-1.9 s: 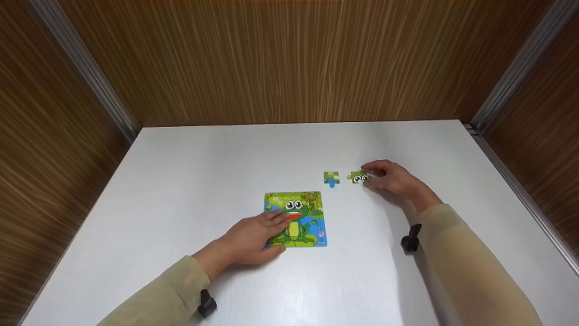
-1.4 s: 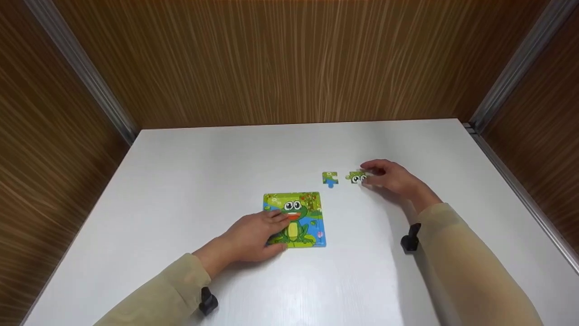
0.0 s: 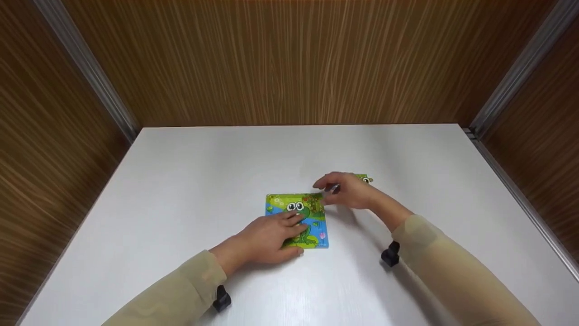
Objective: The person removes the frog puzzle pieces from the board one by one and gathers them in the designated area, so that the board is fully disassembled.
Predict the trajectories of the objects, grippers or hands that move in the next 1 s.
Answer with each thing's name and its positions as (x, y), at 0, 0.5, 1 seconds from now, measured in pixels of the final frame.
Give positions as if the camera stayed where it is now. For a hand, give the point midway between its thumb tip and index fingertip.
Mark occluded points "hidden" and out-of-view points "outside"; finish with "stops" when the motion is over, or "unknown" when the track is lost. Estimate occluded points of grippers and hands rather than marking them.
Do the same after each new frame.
right hand: (323, 193) (312, 206) (313, 209)

